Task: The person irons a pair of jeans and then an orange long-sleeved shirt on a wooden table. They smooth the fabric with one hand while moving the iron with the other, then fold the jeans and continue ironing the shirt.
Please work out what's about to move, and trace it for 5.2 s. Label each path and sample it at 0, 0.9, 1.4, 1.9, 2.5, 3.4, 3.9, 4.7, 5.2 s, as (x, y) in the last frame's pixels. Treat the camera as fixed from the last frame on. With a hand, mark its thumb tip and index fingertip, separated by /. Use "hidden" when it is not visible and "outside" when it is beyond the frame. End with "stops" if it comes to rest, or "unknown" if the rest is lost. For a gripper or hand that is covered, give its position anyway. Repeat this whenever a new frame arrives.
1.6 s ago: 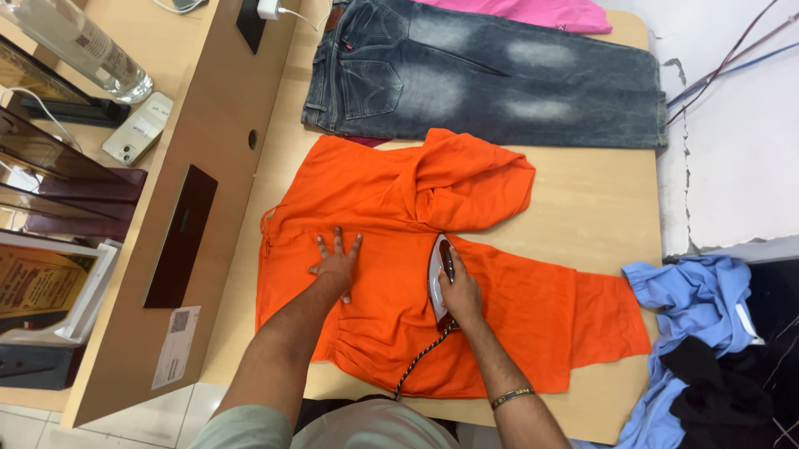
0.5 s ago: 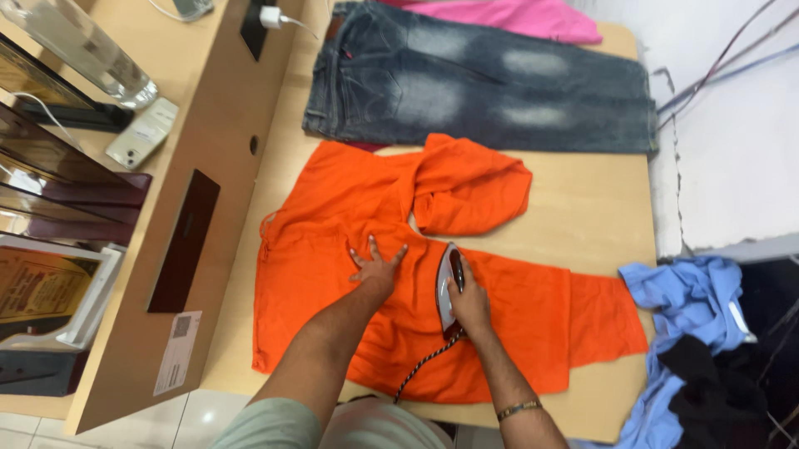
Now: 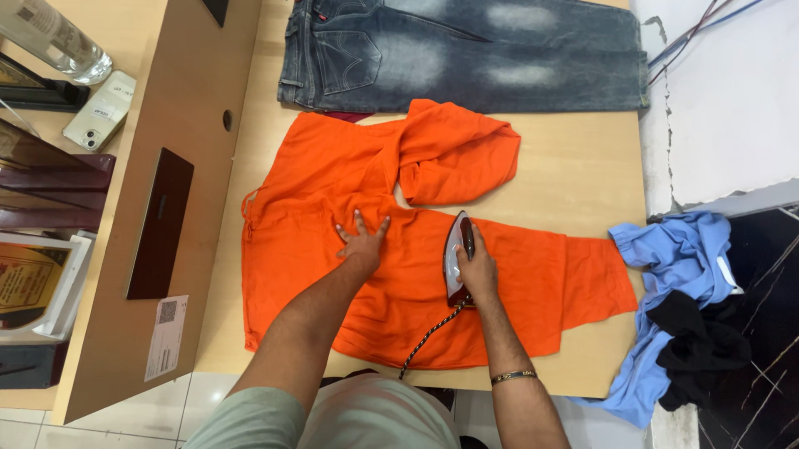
corded clothes iron: (459, 257) (469, 260) (448, 269) (434, 280) (378, 307) (407, 332) (463, 317) (527, 303) (445, 279)
left hand: (370, 259)/(387, 217) (367, 266)/(383, 215) (361, 261)/(382, 214) (358, 307)/(348, 256) (343, 329)/(349, 277) (311, 352)/(322, 278) (344, 340)/(345, 275) (395, 320)/(398, 256) (413, 304)/(419, 238)
right hand: (458, 248)/(476, 227) (467, 252)/(487, 232) (448, 258)/(467, 236) (430, 271)/(450, 247) (370, 303)/(384, 276) (405, 322)/(425, 297) (457, 309)/(477, 284) (524, 295)/(542, 270) (440, 277)/(454, 247)

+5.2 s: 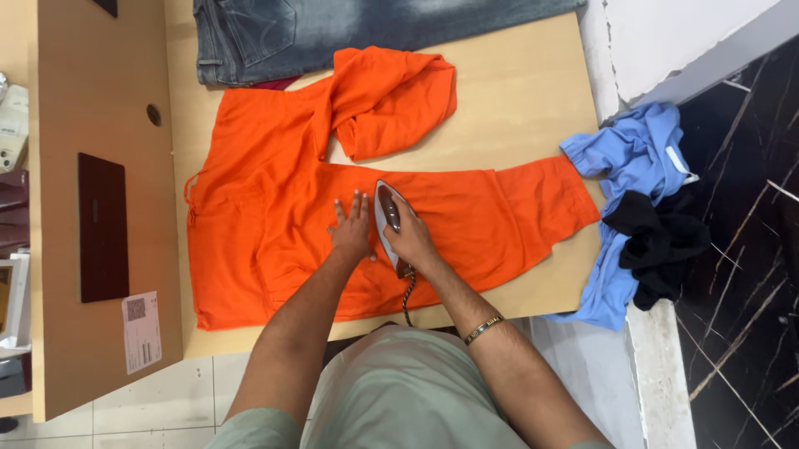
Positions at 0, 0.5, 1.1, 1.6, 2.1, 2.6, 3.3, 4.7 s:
corded clothes iron: (393, 227) (457, 209) (478, 210) (455, 221) (461, 225) (526, 199) (468, 220) (464, 261)
left hand: (373, 259)/(366, 192) (374, 259)/(367, 190) (357, 258)/(351, 194) (408, 263)/(398, 195) (401, 267)/(392, 198) (399, 267)/(390, 197) (398, 267)/(388, 198) (410, 302)/(406, 233)
right hand: (387, 225)/(396, 193) (454, 208)/(472, 180) (472, 203)/(487, 176) (451, 221)/(461, 191) (456, 223)/(469, 193) (521, 189)/(539, 164) (461, 214)/(471, 183) (462, 264)/(468, 234)

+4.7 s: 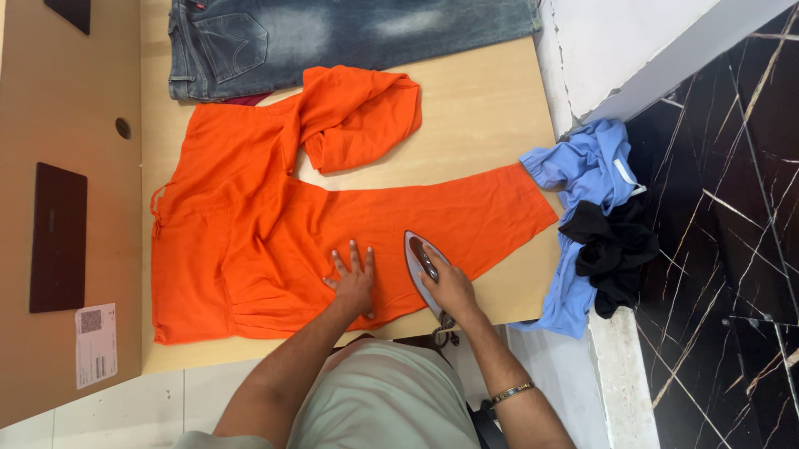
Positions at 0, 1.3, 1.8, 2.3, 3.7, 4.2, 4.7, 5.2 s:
corded clothes iron: (426, 274) (487, 252) (475, 243) (454, 241) (463, 227) (461, 224) (522, 202) (436, 195)
left hand: (374, 317)/(369, 248) (347, 318)/(350, 248) (370, 293)/(357, 239) (384, 282)/(384, 219) (384, 285)/(390, 218) (382, 285)/(389, 219) (386, 286)/(391, 222) (387, 270)/(384, 222)
right hand: (423, 278)/(429, 247) (481, 249)/(492, 220) (468, 239)/(484, 208) (451, 242)/(468, 212) (464, 238)/(473, 204) (462, 232)/(472, 199) (520, 202)/(540, 176) (440, 208)/(448, 194)

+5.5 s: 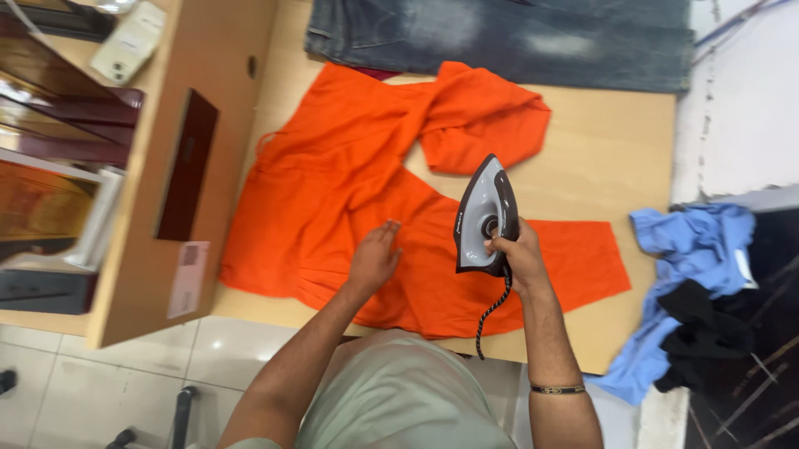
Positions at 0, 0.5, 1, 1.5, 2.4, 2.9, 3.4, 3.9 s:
corded clothes iron: (486, 218) (372, 167) (445, 180) (601, 332) (574, 331) stops
orange drawstring trousers: (381, 210) (338, 203) (370, 196) (371, 204) (376, 193) (391, 190) (376, 170) (398, 185)
left hand: (398, 251)/(396, 221) (341, 179)/(343, 170) (366, 202)/(365, 194) (436, 312)/(471, 263) (421, 220)/(425, 205) (397, 165)/(389, 148) (333, 144)/(337, 136) (373, 184)/(374, 179)
right hand: (490, 244)/(498, 229) (363, 204)/(380, 177) (426, 205)/(442, 196) (563, 335)/(587, 342) (539, 387)/(565, 400) (439, 151)/(473, 147) (641, 122)/(637, 113) (672, 132)/(685, 133)

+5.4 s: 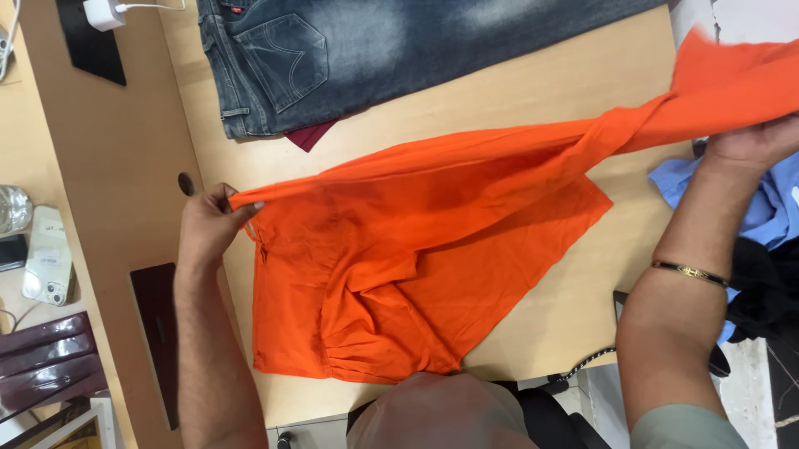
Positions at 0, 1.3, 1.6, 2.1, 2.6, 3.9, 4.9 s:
orange drawstring trousers: (399, 237) (386, 207) (392, 206) (400, 208) (410, 220) (387, 248) (412, 243)
left hand: (261, 204)/(247, 207) (193, 130)/(152, 114) (389, 198)/(359, 164) (387, 258)/(350, 195) (381, 267)/(343, 199) (353, 376)/(288, 346) (472, 229)/(471, 204)
right hand: (797, 71)/(778, 43) (531, 73)/(551, 89) (573, 25)/(574, 30) (687, 72)/(680, 48) (545, 207)/(570, 181) (554, 272)/(576, 241) (636, 178)/(631, 171)

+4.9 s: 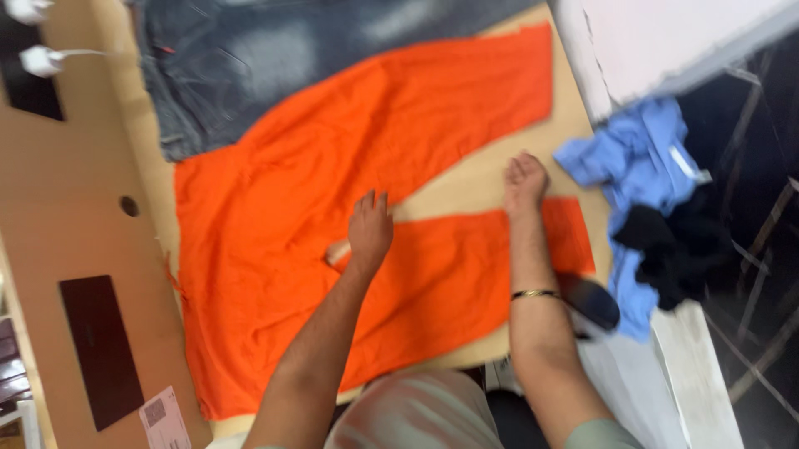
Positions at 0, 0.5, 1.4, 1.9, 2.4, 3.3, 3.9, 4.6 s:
corded clothes iron: (589, 304) (589, 304) (589, 304) (589, 304) (603, 289) (348, 213) (227, 197) (191, 204)
orange drawstring trousers: (331, 231) (323, 203) (338, 222) stops
left hand: (387, 214)/(382, 191) (354, 220)/(351, 196) (393, 245)/(392, 217) (416, 317)/(420, 293) (412, 322)/(408, 296) (201, 217)/(199, 185) (202, 214)/(181, 155) (185, 185)/(190, 153)
right hand: (527, 151)/(524, 148) (556, 60)/(543, 68) (536, 114)/(556, 109) (504, 316)/(519, 311) (580, 302)/(605, 289) (333, 203)/(344, 160) (207, 195)/(218, 163) (170, 198)/(175, 169)

